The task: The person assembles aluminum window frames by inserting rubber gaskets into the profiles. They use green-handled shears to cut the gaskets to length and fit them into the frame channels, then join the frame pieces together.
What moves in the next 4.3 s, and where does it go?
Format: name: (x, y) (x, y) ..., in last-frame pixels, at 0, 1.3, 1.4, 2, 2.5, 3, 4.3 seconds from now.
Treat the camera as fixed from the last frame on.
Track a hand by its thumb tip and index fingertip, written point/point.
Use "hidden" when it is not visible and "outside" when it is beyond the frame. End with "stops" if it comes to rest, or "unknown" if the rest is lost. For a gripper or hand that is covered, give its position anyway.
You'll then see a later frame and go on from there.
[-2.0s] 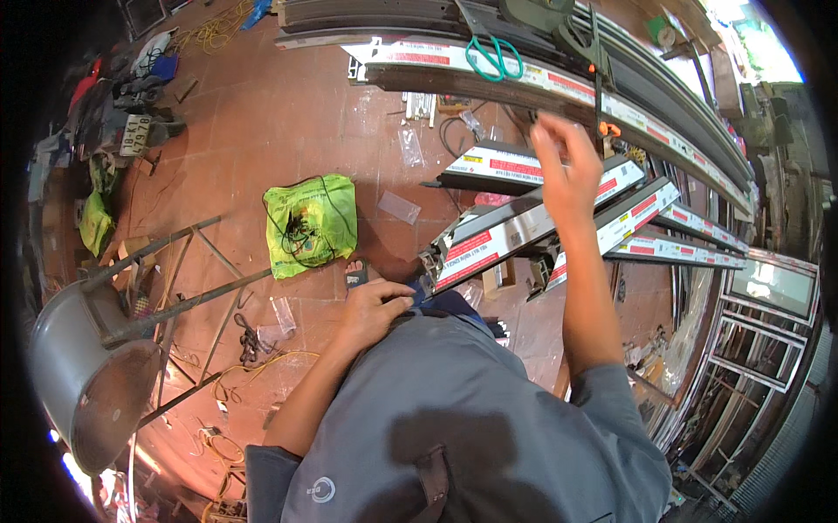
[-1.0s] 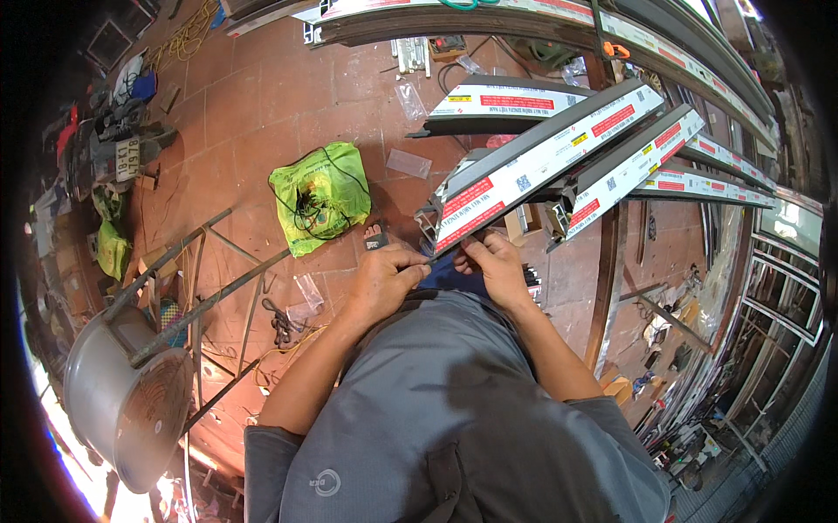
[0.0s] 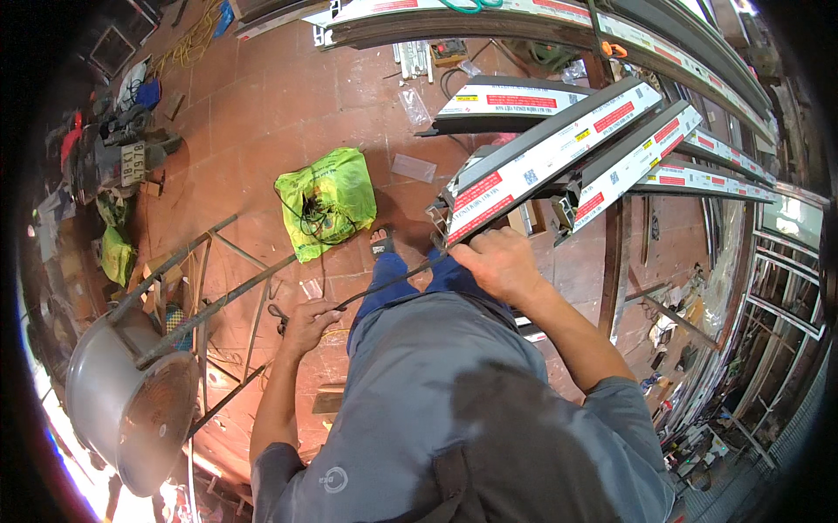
short mitered aluminum profile: (550, 157) (560, 150) (546, 162) (538, 161) (527, 159) (497, 154) hidden
black rubber gasket strip: (390, 280) (446, 258) (440, 265) (457, 257) (405, 285) (354, 320) (135, 341)
left hand: (340, 316)/(342, 305) (425, 287)/(435, 269) (423, 266)/(443, 258) (449, 251)/(451, 261) (385, 211)/(416, 215) (489, 203)/(476, 153) unknown
right hand: (471, 258)/(460, 252) (491, 225)/(485, 237) (472, 244)/(468, 257) (478, 238)/(478, 253) (487, 230)/(476, 233) (437, 265)/(434, 254) unknown

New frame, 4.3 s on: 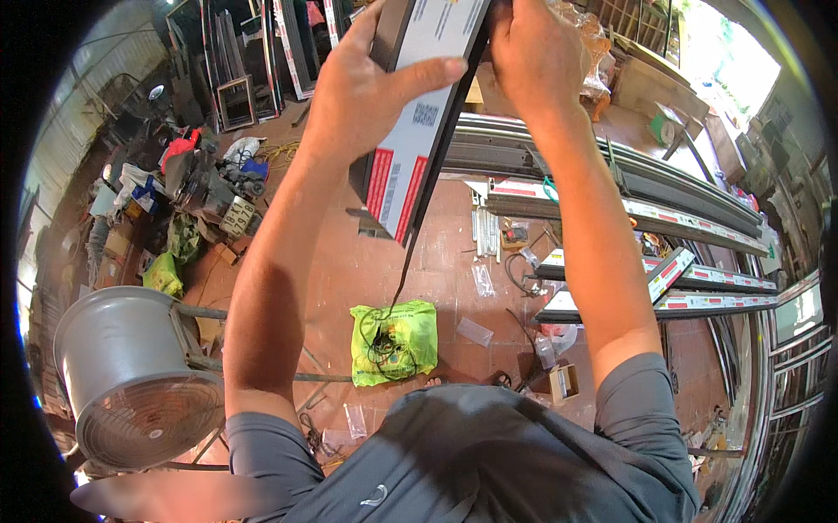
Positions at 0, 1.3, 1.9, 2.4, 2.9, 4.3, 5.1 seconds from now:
short mitered aluminum profile: (426, 92) (533, 180) (611, 240) (609, 253) (605, 272) (593, 277) (587, 280)
black rubber gasket strip: (403, 275) (611, 113) (673, 205) (647, 228) (647, 248) (556, 349) (550, 353)
left hand: (460, 67)/(413, 20) (471, 276)/(458, 217) (577, 285)/(568, 248) (606, 267)/(600, 254) (596, 283)/(593, 271) (512, 367)/(508, 373) (525, 364)/(522, 371)
right hand: (504, 2)/(518, 4) (623, 99)/(625, 96) (679, 202)/(678, 201) (649, 235)/(648, 232) (647, 256)/(649, 250) (643, 262)/(647, 256) (650, 254)/(650, 250)

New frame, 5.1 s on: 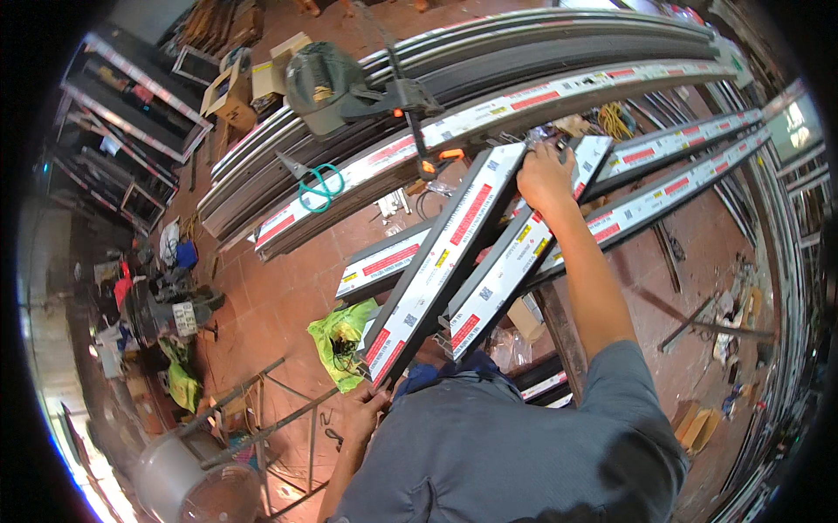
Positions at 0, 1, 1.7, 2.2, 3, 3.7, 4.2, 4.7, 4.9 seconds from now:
green-handled shears: (313, 182) (313, 182) (313, 182) (313, 182) (346, 308) (403, 436) (397, 438) (401, 439) (404, 437)
short mitered aluminum profile: (445, 248) (460, 254) (459, 252) (435, 272) stops
left hand: (386, 394)/(386, 401) (397, 392)/(397, 395) (393, 385)/(391, 391) (398, 384)/(397, 387) (400, 381)/(403, 382) (393, 388)/(396, 385) stops
right hand: (530, 167)/(533, 156) (537, 161)/(538, 124) (552, 156)/(553, 139) (346, 199)/(349, 175) (366, 365)/(366, 297) (394, 437)/(406, 442) (388, 435)/(403, 445) (389, 437)/(412, 447) (391, 435)/(414, 444)

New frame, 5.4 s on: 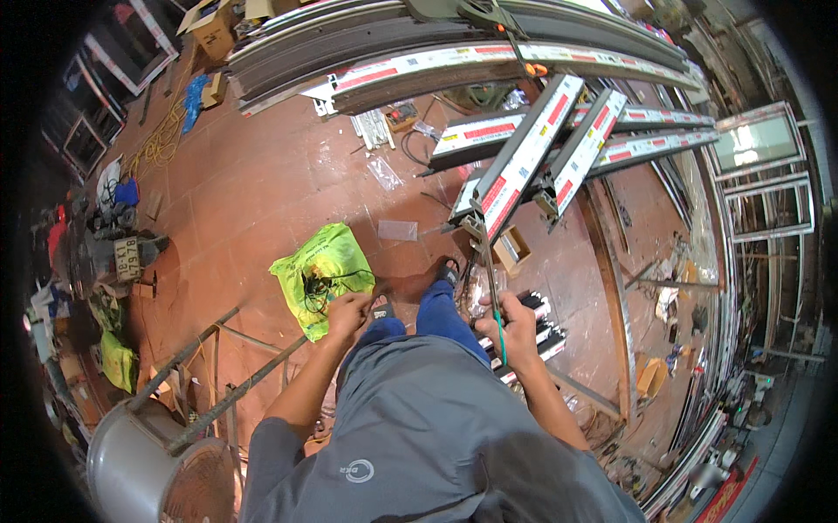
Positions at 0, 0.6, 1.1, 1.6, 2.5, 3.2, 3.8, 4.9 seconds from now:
green-handled shears: (496, 307) (420, 106) (368, 39) stops
short mitered aluminum profile: (526, 150) (526, 150) (526, 150) (526, 150) (565, 88) (531, 12) stops
short mitered aluminum profile: (585, 148) (585, 148) (585, 148) (585, 148) (577, 154) (574, 150) (567, 188) (602, 385)
long mitered aluminum profile: (628, 152) (628, 152) (628, 152) (628, 152) (628, 152) (628, 152) (628, 159) (650, 294)
black rubber gasket strip: (356, 288) (327, 310) (361, 352) (313, 259) (513, 223) hidden hidden hidden
left hand: (367, 297)/(371, 300) (329, 332)/(334, 336) (334, 357)/(338, 360) (272, 223)/(264, 218) (553, 128)/(547, 68) (549, 21)/outside (511, 192)/(516, 169) (580, 365)/(589, 335)
right hand: (470, 324)/(484, 305) (412, 116)/(424, 98) (364, 67)/(372, 59) (602, 171)/(613, 168) (563, 198)/(557, 198) (566, 190)/(558, 193) (538, 227)/(534, 220) (560, 400)/(561, 394)

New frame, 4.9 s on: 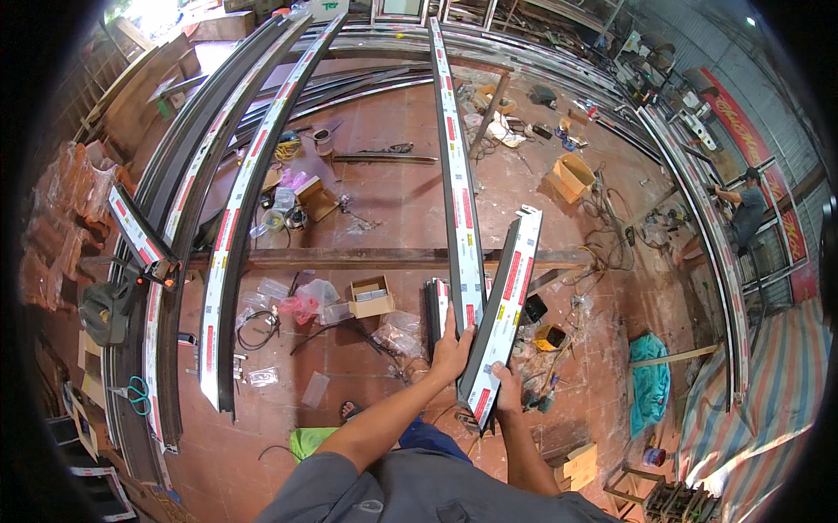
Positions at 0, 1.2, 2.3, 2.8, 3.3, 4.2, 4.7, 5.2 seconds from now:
short mitered aluminum profile: (504, 311) (265, 241) (163, 196) stops
long mitered aluminum profile: (457, 183) (484, 144) stops
long mitered aluminum profile: (242, 196) (261, 212) (277, 171) (249, 156) (316, 106) (428, 133) (461, 162) (459, 191)
left hand: (469, 328)/(445, 302) (273, 377)/(234, 362) (266, 398)/(230, 380) (175, 468)/(164, 456) unknown
right hand: (494, 367)/(494, 355) (304, 295)/(304, 274) (272, 149)/(287, 143) (274, 126)/(264, 131) (383, 27)/(380, 30) (637, 336)/(636, 321) (568, 327)/(562, 310) (518, 365)/(509, 342)

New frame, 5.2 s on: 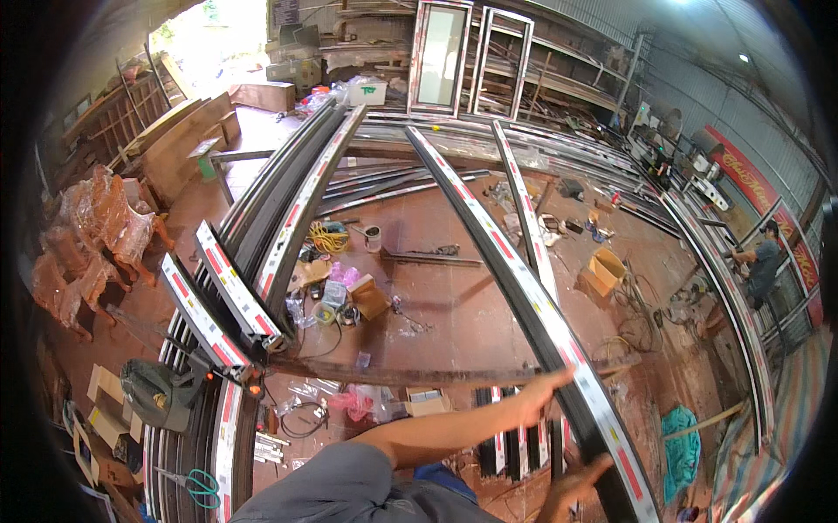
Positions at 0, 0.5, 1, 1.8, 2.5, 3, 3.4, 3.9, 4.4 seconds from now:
short mitered aluminum profile: (237, 288) (237, 288) (237, 288) (230, 281) (256, 261) (470, 374) (527, 488) (516, 518) (517, 512)
long mitered aluminum profile: (534, 242) (554, 340) (551, 311) (543, 281) (544, 279) (569, 317) (566, 346) (563, 366) (562, 364)
long mitered aluminum profile: (540, 314) (413, 323) (385, 316) (404, 282) stops
left hand: (571, 361)/(576, 369) (422, 344)/(424, 346) (382, 474)/(338, 438) (273, 310)/(237, 303) (274, 280)/(237, 258) (437, 467)/(424, 409) outside/(499, 498) outside/(500, 515) outside/(505, 512)
right hand: (608, 457)/(594, 441) (552, 504)/(555, 500) (552, 482)/(576, 456) (552, 478)/(573, 449) (560, 482)/(584, 456) (602, 463)/(614, 444) (618, 470)/(608, 465) (611, 488)/(605, 488) (620, 492)/(603, 485)

